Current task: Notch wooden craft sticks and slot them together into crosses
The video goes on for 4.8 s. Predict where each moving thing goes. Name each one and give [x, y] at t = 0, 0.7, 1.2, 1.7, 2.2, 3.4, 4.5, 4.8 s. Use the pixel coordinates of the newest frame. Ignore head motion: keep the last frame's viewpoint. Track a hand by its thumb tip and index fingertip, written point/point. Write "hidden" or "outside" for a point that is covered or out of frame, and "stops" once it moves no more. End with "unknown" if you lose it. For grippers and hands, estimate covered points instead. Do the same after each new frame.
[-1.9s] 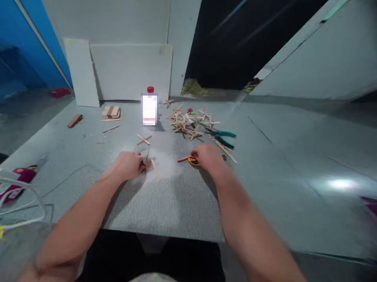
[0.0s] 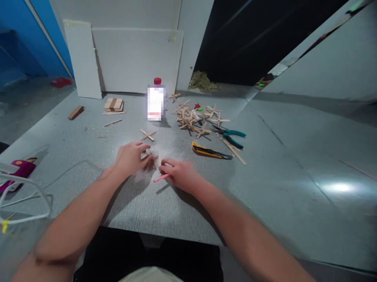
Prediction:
red pencil: [164, 177] [171, 174] [170, 176] [179, 171] stops
flat wooden craft stick: [159, 163] [163, 162] [164, 154] stops
left hand: [151, 155]/[150, 149] [160, 171]/[160, 164] [164, 174]/[161, 174] [166, 170]/[166, 162] [164, 168]/[166, 158] stops
right hand: [164, 173]/[160, 174] [170, 170]/[162, 165] [170, 170]/[162, 167] [175, 171]/[161, 163] [175, 169]/[164, 164] [174, 167]/[164, 164] [172, 169]/[165, 165] [171, 170]/[164, 165]

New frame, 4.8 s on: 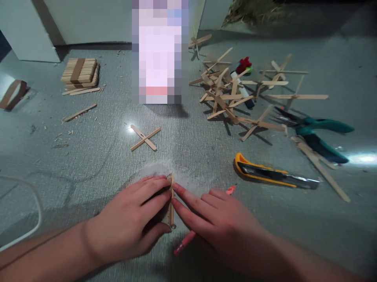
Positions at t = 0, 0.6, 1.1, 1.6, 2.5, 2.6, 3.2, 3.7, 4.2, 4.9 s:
red pencil: [201, 223] [235, 213] [261, 226] [255, 234] [257, 233] [257, 233] [253, 234] stops
left hand: [168, 221]/[176, 196] [169, 224]/[176, 196] [169, 223]/[174, 197] [168, 222]/[173, 197] [171, 230]/[173, 202] [171, 230]/[173, 202] [170, 228]/[173, 203] [171, 228]/[172, 204] [170, 228]/[172, 204] [170, 226]/[173, 207]
right hand: [184, 217]/[171, 201] [219, 252]/[197, 238] [205, 203]/[198, 208] [198, 208]/[213, 221] [196, 205]/[209, 218] [197, 204]/[209, 218] [196, 205]/[211, 222] stops

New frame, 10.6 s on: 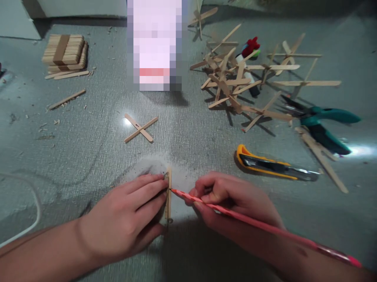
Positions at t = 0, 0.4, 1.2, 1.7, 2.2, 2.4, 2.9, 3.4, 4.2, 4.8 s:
red pencil: [254, 222] [256, 223] [254, 222] [255, 223] [263, 217] [263, 217] [262, 216] [263, 216] [264, 218] [266, 226]
left hand: [163, 218]/[170, 198] [165, 220]/[170, 198] [163, 218]/[170, 197] [161, 218]/[169, 199] [165, 218]/[169, 198] [166, 215]/[169, 198] [165, 210]/[166, 195] [166, 216]/[174, 207] [166, 217]/[170, 203] [166, 216]/[173, 203]
right hand: [195, 199]/[213, 212] [194, 198]/[215, 217] [195, 199]/[216, 215] [194, 198]/[216, 218] [203, 195]/[216, 208] [202, 196]/[214, 209] [201, 195]/[212, 209] [201, 196]/[213, 209] [205, 195]/[206, 208] [203, 204]/[203, 217]

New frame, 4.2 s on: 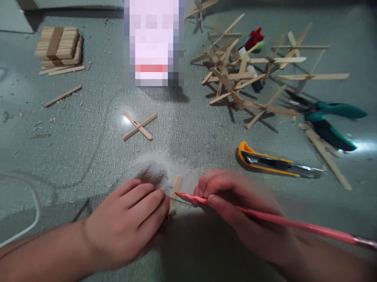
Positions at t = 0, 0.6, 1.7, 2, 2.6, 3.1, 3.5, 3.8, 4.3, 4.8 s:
red pencil: [268, 218] [270, 227] [270, 232] [269, 233] [268, 232] [268, 231] [268, 233] [266, 232] [265, 232] [266, 224]
right hand: [206, 194]/[207, 208] [203, 203]/[204, 216] [198, 202]/[213, 222] [199, 202]/[212, 219] [200, 202]/[212, 220] [200, 200]/[212, 218] [198, 201]/[211, 218] [196, 200]/[208, 216] [197, 200]/[211, 219] [198, 200]/[207, 216]

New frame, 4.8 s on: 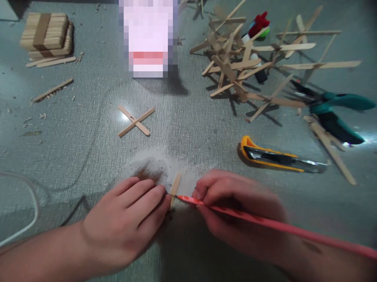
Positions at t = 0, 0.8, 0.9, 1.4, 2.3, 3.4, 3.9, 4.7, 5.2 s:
red pencil: [271, 224] [265, 227] [264, 227] [267, 228] [265, 226] [271, 219] [266, 233] [247, 242] [250, 240]
right hand: [198, 198]/[208, 215] [196, 199]/[211, 218] [195, 199]/[211, 218] [195, 199]/[211, 218] [195, 198]/[212, 218] [197, 195]/[205, 212] [198, 198]/[198, 214] [194, 202]/[176, 205] [193, 201]/[178, 203]

